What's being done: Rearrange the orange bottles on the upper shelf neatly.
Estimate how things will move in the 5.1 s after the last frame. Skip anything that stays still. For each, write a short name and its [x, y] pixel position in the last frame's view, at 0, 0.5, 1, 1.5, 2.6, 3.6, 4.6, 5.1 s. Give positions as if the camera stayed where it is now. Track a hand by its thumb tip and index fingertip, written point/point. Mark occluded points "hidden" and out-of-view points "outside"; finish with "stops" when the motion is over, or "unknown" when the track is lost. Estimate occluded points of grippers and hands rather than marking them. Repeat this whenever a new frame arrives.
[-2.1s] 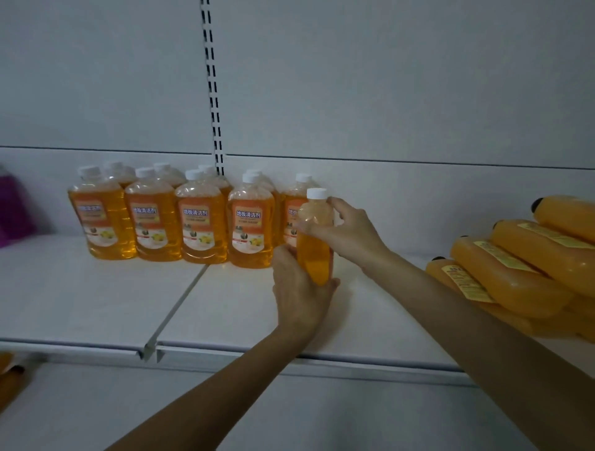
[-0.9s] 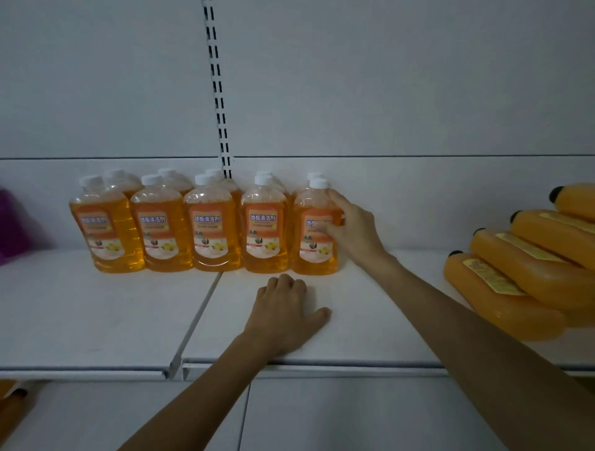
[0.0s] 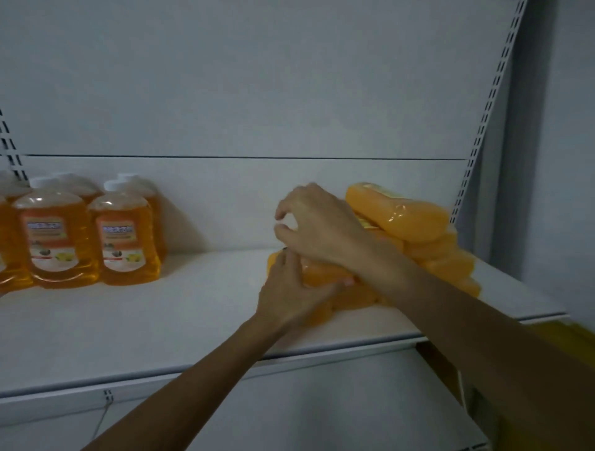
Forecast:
orange bottle with black cap: [431, 245] [431, 245] [431, 245] [466, 246] [491, 285] [572, 210] [280, 245] [285, 259]
orange bottle with black cap: [398, 212] [388, 216] [405, 226] [419, 239] [439, 243] [498, 276] [480, 305] [487, 312]
left hand: [358, 278]/[316, 237] [355, 260]/[320, 226] [363, 256]/[327, 223] [367, 238]/[333, 220] [472, 283]/[484, 246] [529, 241]/[476, 213] [277, 263]/[259, 250] [285, 279]/[260, 253]
right hand: [276, 217]/[276, 211] [361, 208]/[352, 184] [376, 212]/[380, 190] [451, 222]/[458, 238] [495, 261]/[513, 267] [516, 172]/[512, 150] [445, 296]/[462, 257] [449, 292]/[450, 262]

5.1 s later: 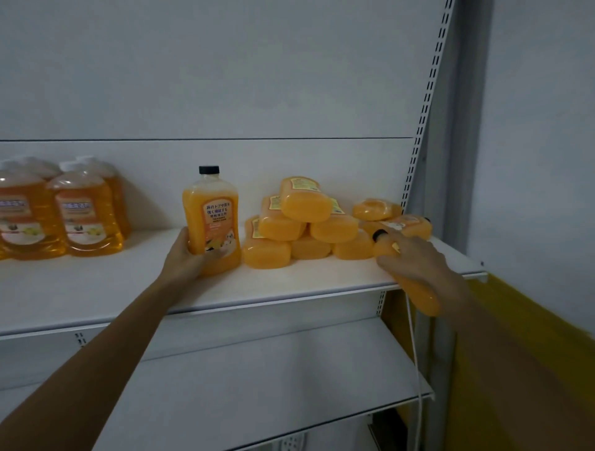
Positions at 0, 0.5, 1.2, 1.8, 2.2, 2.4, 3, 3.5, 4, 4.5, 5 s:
orange bottle with black cap: [212, 223] [213, 223] [213, 216] [217, 212] [218, 204] [221, 199] [218, 173] stops
orange bottle with black cap: [409, 272] [348, 191] [358, 198] [368, 207] [369, 208] [371, 209] [375, 178] [247, 197] [202, 214] [198, 236] [206, 216]
left hand: [228, 246]/[209, 225] [226, 247]/[209, 224] [218, 240]/[204, 218] [226, 234]/[207, 215] [220, 226]/[202, 214] [219, 219]/[202, 208] [230, 191]/[221, 183] [268, 205]/[243, 187] [218, 234]/[195, 206] [218, 249]/[202, 220] [201, 245]/[191, 224]
right hand: [376, 255]/[382, 230] [315, 152]/[334, 123] [322, 172]/[341, 173] [329, 185]/[346, 188] [330, 186]/[345, 182] [334, 186]/[350, 178] [341, 144]/[360, 125] [220, 134]/[227, 144] [188, 196]/[184, 160] [183, 224]/[168, 188] [198, 214]/[188, 166]

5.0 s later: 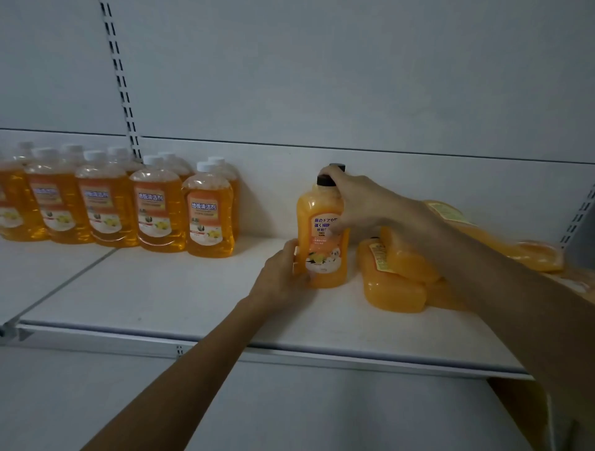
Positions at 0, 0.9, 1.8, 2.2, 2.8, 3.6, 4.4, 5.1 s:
orange bottle with black cap: [323, 234] [335, 219] stops
orange bottle with black cap: [534, 256] [534, 256] [592, 254] outside outside [454, 216] [409, 194] [393, 214]
left hand: [316, 267]/[305, 240] [425, 243]/[391, 233] [440, 239]/[413, 235] [441, 240]/[414, 233] [463, 195]/[469, 197] [425, 219]/[397, 182] [461, 285]/[423, 243] [447, 284]/[416, 246]
right hand: [322, 233]/[316, 177] [474, 185]/[498, 187] outside/[575, 241] outside outside [409, 172]/[417, 80] [390, 174]/[393, 148] [384, 199]/[369, 167]

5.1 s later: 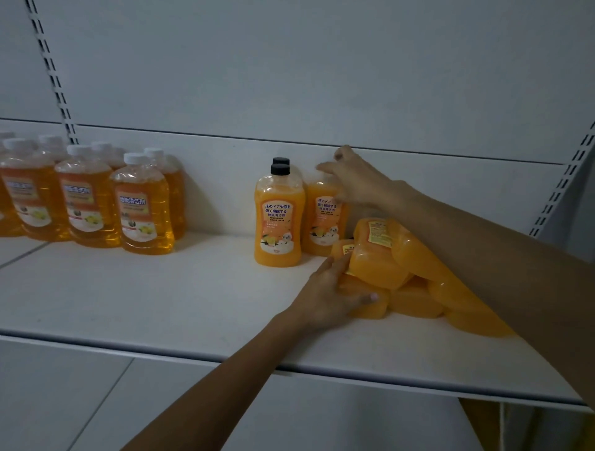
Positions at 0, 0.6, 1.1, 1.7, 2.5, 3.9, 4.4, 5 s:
orange bottle with black cap: [326, 213] [344, 192] stops
orange bottle with black cap: [539, 313] [539, 313] [558, 306] outside [382, 204] [331, 228] [333, 223] [333, 223]
orange bottle with black cap: [418, 251] [418, 251] [418, 251] [492, 250] [499, 252] [499, 252] [495, 251] [523, 257]
orange bottle with black cap: [456, 293] [456, 293] [456, 293] [536, 287] [529, 283] stops
orange bottle with black cap: [479, 321] [479, 321] [479, 321] [540, 324] stops
orange bottle with black cap: [378, 254] [378, 254] [378, 258] [436, 261] [450, 260] stops
orange bottle with black cap: [361, 290] [361, 290] [364, 298] [415, 303] [419, 296] stops
orange bottle with black cap: [416, 300] [416, 300] [416, 300] [478, 307] [491, 304] stops
left hand: [379, 290]/[357, 247] [406, 271]/[360, 229] [400, 270]/[364, 246] [459, 264]/[400, 240] [391, 250]/[362, 193] [362, 303]/[353, 285] [477, 271]/[417, 238] [492, 269]/[429, 238]
right hand: [329, 197]/[317, 162] [507, 232]/[533, 243] [528, 274]/[537, 282] [593, 234]/[589, 226] [374, 191]/[382, 87] [335, 215]/[344, 158] [469, 215]/[482, 228] [462, 214]/[473, 221]

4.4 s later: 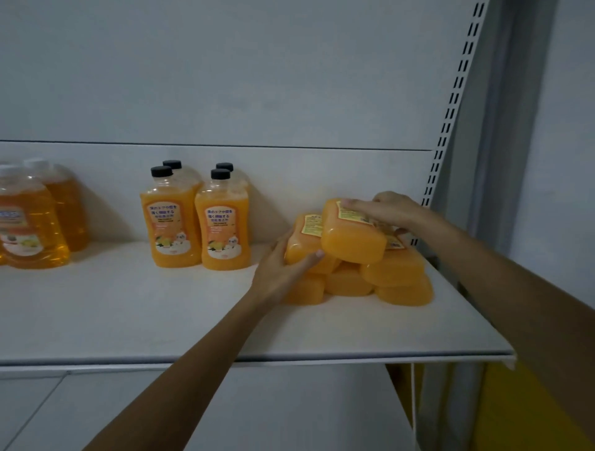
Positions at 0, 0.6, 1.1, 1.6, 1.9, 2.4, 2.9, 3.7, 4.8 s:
orange bottle with black cap: [352, 231] [372, 233] [307, 188] [260, 199] [260, 192] [267, 208] [266, 210] [273, 196] [273, 196]
orange bottle with black cap: [393, 262] [393, 262] [393, 262] [393, 262] [393, 262] [393, 262] [393, 262] [393, 262] [462, 267]
left hand: [328, 249]/[300, 227] [347, 247]/[313, 225] [291, 179]/[300, 186] [280, 211]/[248, 178] [258, 254]/[245, 226] [244, 260]/[241, 245] [234, 259]/[226, 245] [324, 248]/[313, 226] [337, 241]/[322, 233]
right hand: [340, 201]/[365, 212] [332, 201]/[359, 207] [302, 162]/[307, 155] [258, 171]/[253, 132] [262, 173]/[259, 140] [265, 194]/[269, 161] [261, 198]/[265, 161] [411, 227]/[419, 236] [421, 236]/[429, 242]

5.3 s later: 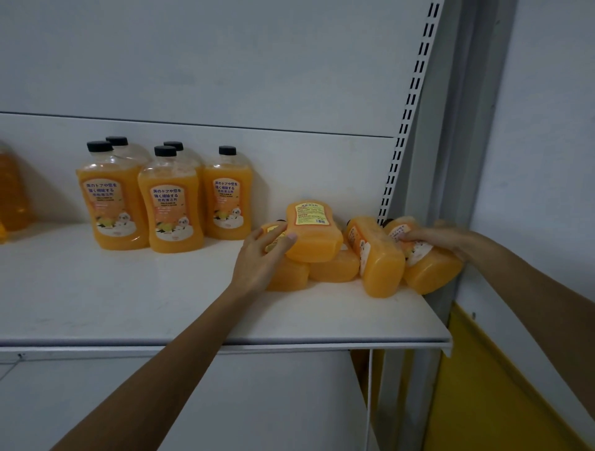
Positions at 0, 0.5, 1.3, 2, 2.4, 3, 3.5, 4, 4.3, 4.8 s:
orange bottle with black cap: [423, 256] [405, 186] [213, 209] [223, 209] [223, 205] stops
orange bottle with black cap: [375, 257] [375, 257] [375, 257] [375, 257] [375, 257] [375, 257] [376, 249] [391, 275] [413, 272] [309, 129]
orange bottle with black cap: [312, 232] [312, 232] [312, 232] [312, 232] [312, 232] [312, 232] [313, 230] [319, 245] [316, 258] [318, 259]
orange bottle with black cap: [285, 270] [285, 270] [285, 270] [285, 270] [285, 270] [285, 270] [287, 272] [284, 283] [277, 299] [270, 291]
orange bottle with black cap: [335, 265] [335, 265] [335, 265] [335, 265] [335, 265] [335, 265] [337, 265] [341, 281] [341, 297] [342, 298]
left hand: [290, 230]/[283, 218] [269, 229]/[266, 220] [211, 231]/[200, 211] [177, 238]/[167, 225] [182, 241]/[183, 223] [264, 236]/[264, 220] [312, 241]/[293, 207] [315, 269]/[295, 223] [308, 290]/[290, 233] [310, 191]/[270, 149]
right hand: [396, 239]/[411, 236] [381, 175]/[405, 159] [201, 185]/[201, 150] [211, 195]/[216, 155] [209, 189]/[218, 151] [339, 196]/[363, 196] [358, 235]/[367, 230] [366, 265]/[364, 254] [397, 266]/[375, 224] [320, 142]/[317, 78]

